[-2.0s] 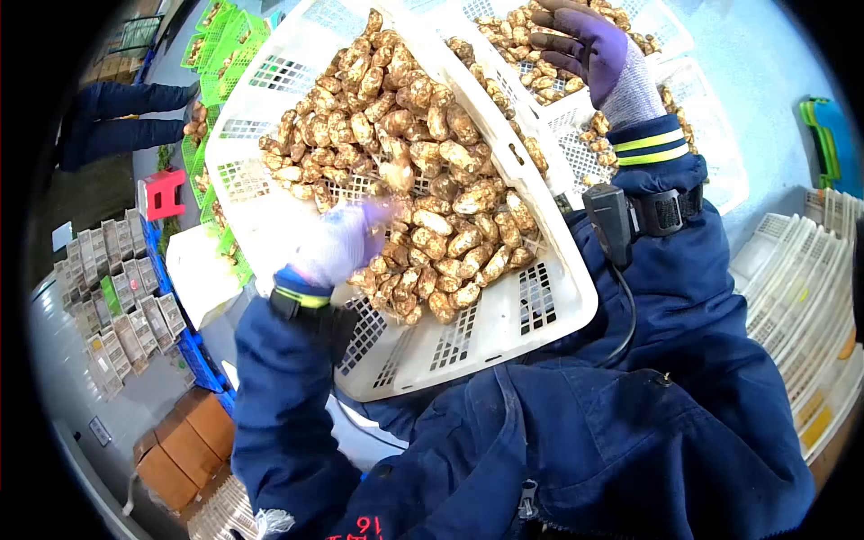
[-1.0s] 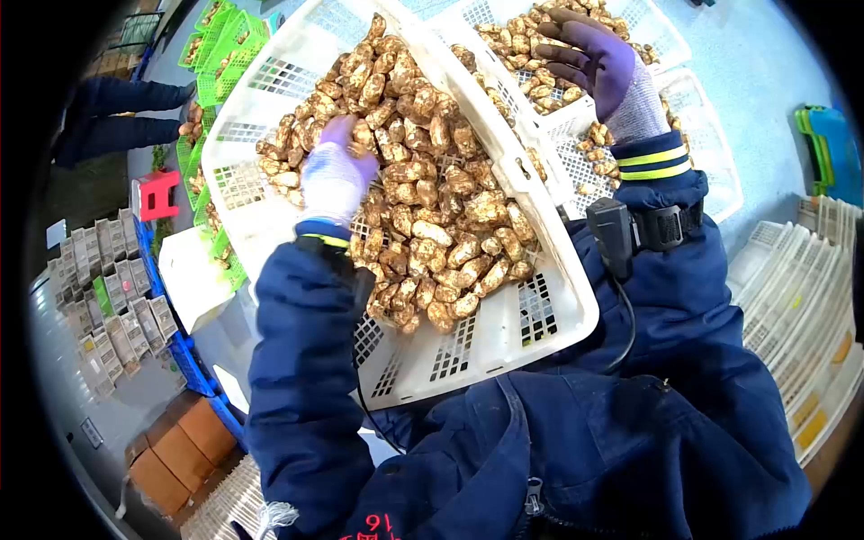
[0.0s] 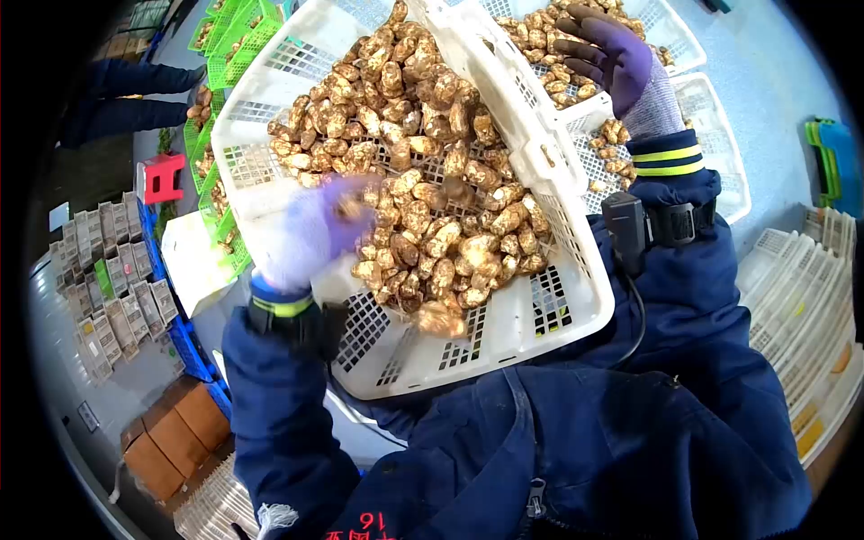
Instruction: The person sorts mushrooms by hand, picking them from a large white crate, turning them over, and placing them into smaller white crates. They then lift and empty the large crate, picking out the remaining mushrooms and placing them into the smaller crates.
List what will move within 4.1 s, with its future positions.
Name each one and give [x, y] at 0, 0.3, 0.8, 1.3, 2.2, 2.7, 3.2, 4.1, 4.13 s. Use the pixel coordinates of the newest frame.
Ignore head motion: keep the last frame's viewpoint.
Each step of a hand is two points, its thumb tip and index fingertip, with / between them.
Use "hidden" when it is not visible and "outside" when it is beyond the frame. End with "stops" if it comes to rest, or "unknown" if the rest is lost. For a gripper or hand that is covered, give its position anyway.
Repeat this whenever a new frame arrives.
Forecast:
handful of brown mushrooms: hidden hidden [404, 146] [354, 165] hidden hidden hidden hidden hidden
left hand: [369, 225]/[375, 191] [362, 174]/[350, 155] [421, 157]/[398, 136] [328, 123]/[355, 104] [464, 162]/[438, 156] [419, 199]/[431, 158] [461, 185]/[446, 149] [410, 223]/[418, 209] [413, 233]/[425, 212]
right hand: [592, 23]/[572, 14] [590, 23]/[570, 12] [597, 22]/[578, 10] [618, 26]/[597, 9] [606, 19]/[589, 7] [621, 22]/[604, 9] stops

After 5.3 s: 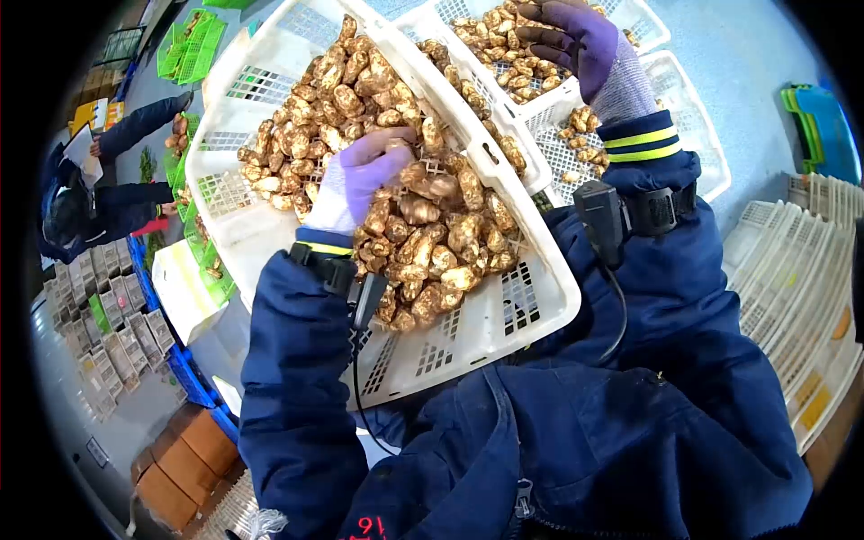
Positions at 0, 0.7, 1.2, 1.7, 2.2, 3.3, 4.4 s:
left hand: [404, 154]/[409, 139] [304, 155]/[301, 150] [338, 134]/[315, 123] [368, 99]/[328, 97] [338, 95]/[329, 74] [394, 213]/[385, 181] [312, 172]/[314, 160]
right hand: [553, 8]/outside [541, 11]/[521, 4] [517, 15]/[503, 6] [515, 13]/[500, 6] [516, 16]/[502, 6] [515, 15]/[502, 7] [508, 15]/[493, 7]

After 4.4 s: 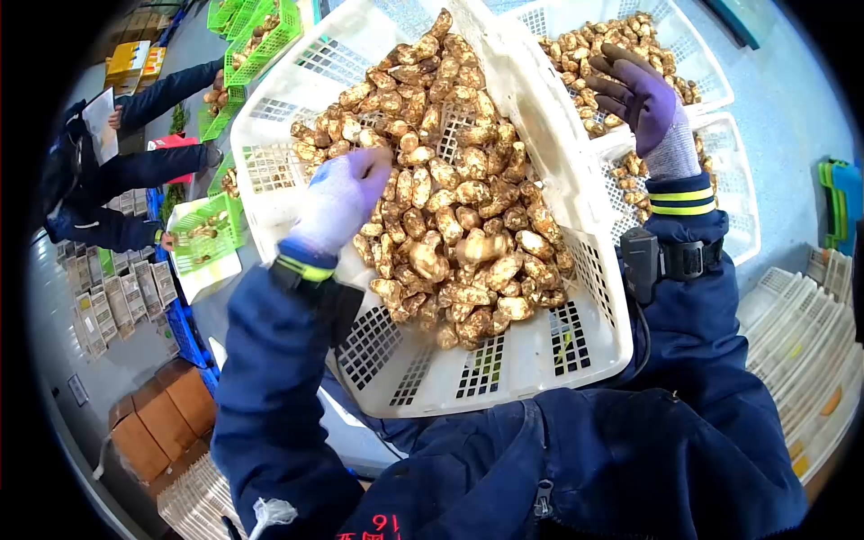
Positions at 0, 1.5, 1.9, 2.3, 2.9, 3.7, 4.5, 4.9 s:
pair of brown mushrooms: hidden hidden hidden hidden hidden hidden [329, 138] [349, 120]
left hand: [384, 170]/[387, 157] [357, 133]/[369, 113] [356, 137]/[369, 107] [326, 133]/[345, 101] [399, 163]/[377, 144] [396, 161]/[385, 150] [313, 106]/[331, 90] [324, 85]/[362, 56]
right hand: [622, 63]/[605, 48] [623, 60]/[602, 49] [638, 70]/[604, 50] [626, 60]/[604, 48] [628, 58]/[603, 49] [639, 63]/[608, 49] [628, 63]/[608, 48] [628, 59]/[606, 46]

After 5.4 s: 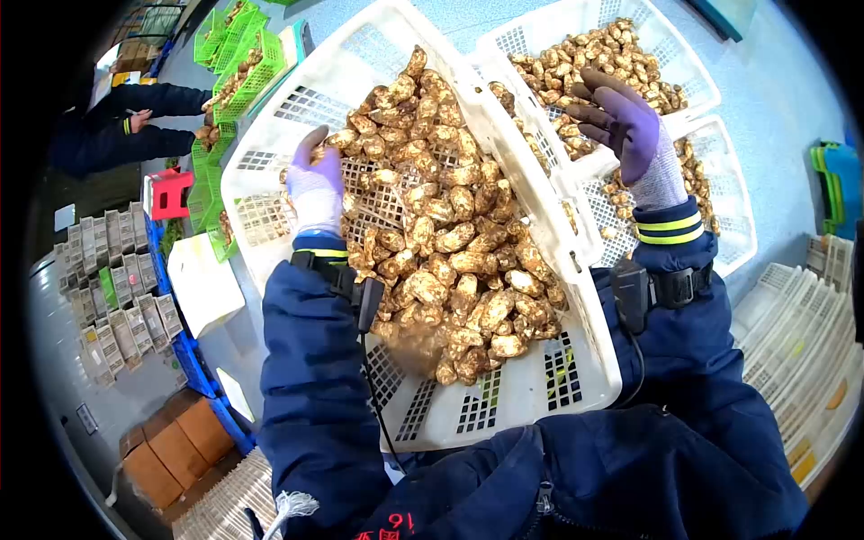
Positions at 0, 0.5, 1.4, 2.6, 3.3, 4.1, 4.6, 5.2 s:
handful of brown mushrooms: hidden hidden hidden [360, 200] [346, 165] hidden hidden hidden
brown mushroom: hidden hidden hidden hidden hidden hidden [409, 81] [326, 131]
left hand: [334, 148]/[326, 126] [344, 168]/[356, 148] [388, 128]/[374, 106] [363, 188]/[374, 152] [296, 120]/[342, 84] [369, 127]/[366, 92] [413, 107]/[388, 91] [310, 133]/[345, 103]
right hand: [605, 92]/[586, 74] [603, 88]/[582, 73] [606, 91]/[584, 74] [600, 92]/[582, 75] [638, 88]/[615, 72] [678, 92]/[659, 70] [641, 84]/[621, 68] [641, 84]/[621, 68]

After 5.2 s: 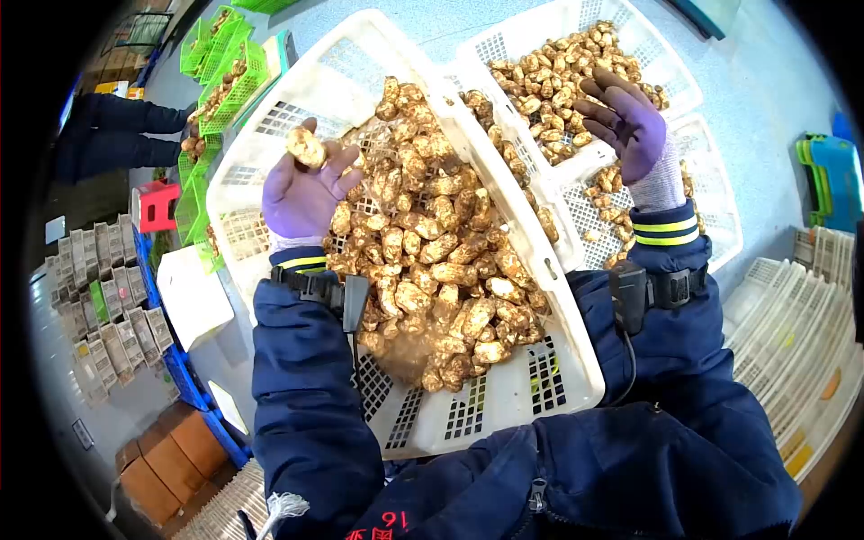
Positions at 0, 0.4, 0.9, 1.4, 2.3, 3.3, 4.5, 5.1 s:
left hand: [290, 150]/[324, 118] [431, 123]/[416, 97] [371, 142]/[371, 118] [377, 153]/[386, 128] [386, 129]/[383, 98] [299, 170]/[293, 163] [374, 145]/[373, 138] [308, 155]/[308, 151]

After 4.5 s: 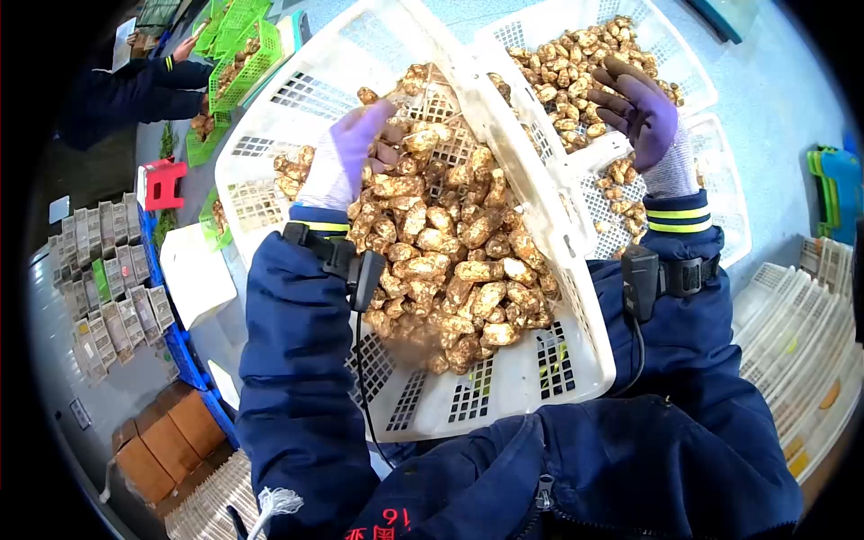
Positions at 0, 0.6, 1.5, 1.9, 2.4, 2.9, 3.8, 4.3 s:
handful of brown mushrooms: hidden [299, 131] [369, 384] [347, 388] [331, 389] [340, 375] [339, 402] [347, 392]
left hand: [391, 117]/[390, 112] [323, 125]/[323, 123] [334, 358]/[360, 319] [319, 369]/[334, 337] [287, 374]/[311, 340] [275, 374]/[320, 328] [312, 382]/[330, 356] [336, 387]/[353, 357]
right hand: [628, 80]/[608, 61] [628, 77]/[610, 60] [630, 81]/[562, 7] [397, 278]/[396, 245] [345, 273]/[349, 234] [313, 318]/[314, 285] [301, 243]/[292, 228] [292, 236]/[284, 218]

